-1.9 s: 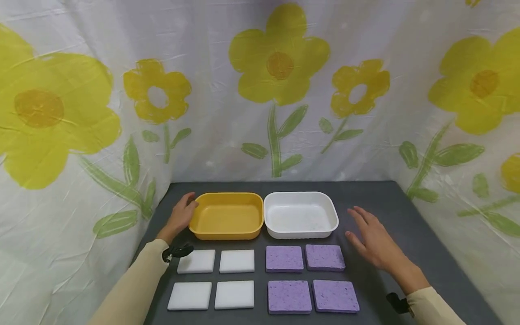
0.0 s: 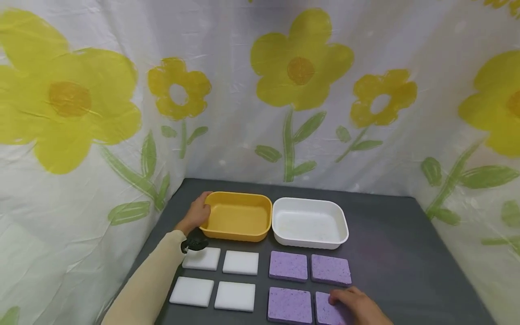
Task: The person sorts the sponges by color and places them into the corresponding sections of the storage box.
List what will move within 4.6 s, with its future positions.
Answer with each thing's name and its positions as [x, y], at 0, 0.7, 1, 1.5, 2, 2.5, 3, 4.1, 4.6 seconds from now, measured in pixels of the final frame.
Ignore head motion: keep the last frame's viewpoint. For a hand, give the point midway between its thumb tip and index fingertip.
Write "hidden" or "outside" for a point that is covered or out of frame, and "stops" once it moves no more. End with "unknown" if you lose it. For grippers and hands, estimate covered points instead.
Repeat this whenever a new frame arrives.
purple sponge: [333, 309] [336, 310] [335, 273] [258, 212] [228, 210] [218, 213] [217, 213] [214, 217] [214, 217]
right hand: [323, 315] [331, 309] [328, 275] [257, 215] [227, 210] [217, 214] [217, 215] [248, 222] [276, 262]

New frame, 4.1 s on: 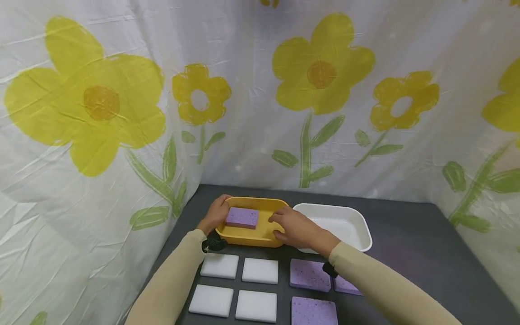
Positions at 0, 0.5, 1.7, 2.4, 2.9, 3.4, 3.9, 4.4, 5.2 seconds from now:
purple sponge: [314, 312] [314, 312] hidden [260, 213] [242, 211] stops
right hand: [267, 227] [298, 269] unknown

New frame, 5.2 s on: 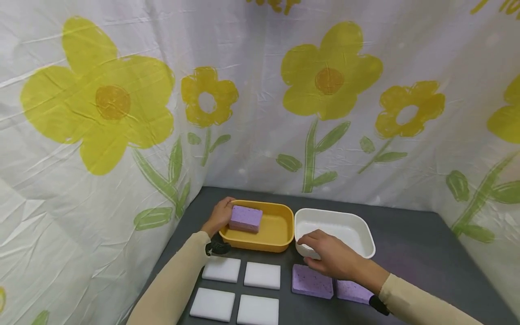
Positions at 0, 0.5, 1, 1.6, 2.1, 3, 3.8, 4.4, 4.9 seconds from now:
purple sponge: [312, 281] [312, 281] [312, 280] [312, 280] [312, 276] [294, 225] [275, 226] [271, 228] [271, 227]
right hand: [297, 251] [310, 277] [315, 290] [314, 289] [316, 284] [295, 230] [274, 226] [271, 231] [271, 233]

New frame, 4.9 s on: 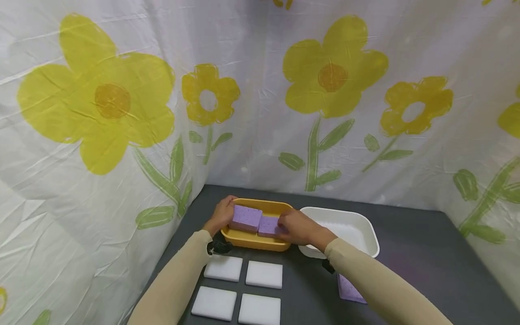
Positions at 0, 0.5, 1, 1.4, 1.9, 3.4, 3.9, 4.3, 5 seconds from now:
purple sponge: [350, 290] [350, 290] [350, 290] [350, 290] [356, 292] [352, 289] [341, 264] [321, 239] [289, 225]
right hand: [273, 232] [292, 229] [320, 236] [338, 261] [353, 285] [351, 293] [337, 265] [316, 242] [286, 226]

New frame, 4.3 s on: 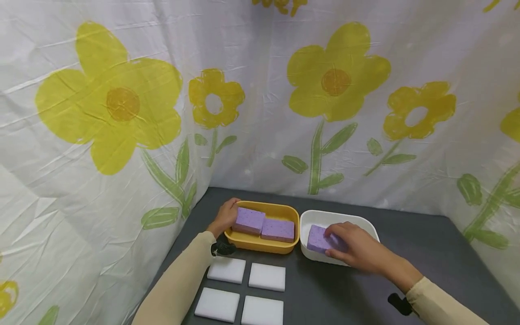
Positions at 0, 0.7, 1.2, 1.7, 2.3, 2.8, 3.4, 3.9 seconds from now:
purple sponge: [325, 240] [293, 226] [284, 224] [279, 223] [275, 223] [273, 224] [278, 225] [278, 225]
left hand: [235, 202] [235, 203] [235, 203] [235, 203] [235, 203] [235, 203] [228, 196] [231, 190]
right hand: [319, 244] [289, 228] [281, 226] [274, 224] [270, 224] [269, 227] [307, 210] [354, 209]

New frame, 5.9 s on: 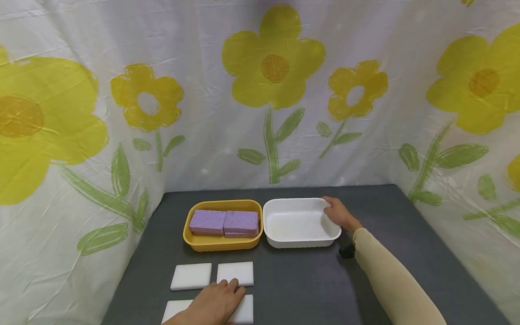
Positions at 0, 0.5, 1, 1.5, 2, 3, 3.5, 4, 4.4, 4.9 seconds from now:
white sponge: [240, 310] [241, 307] [276, 246] [302, 221] [312, 221] stops
left hand: [233, 310] [237, 304] [272, 246] [295, 223] [304, 222] [308, 219] [302, 219] [290, 232] [267, 257] [242, 277]

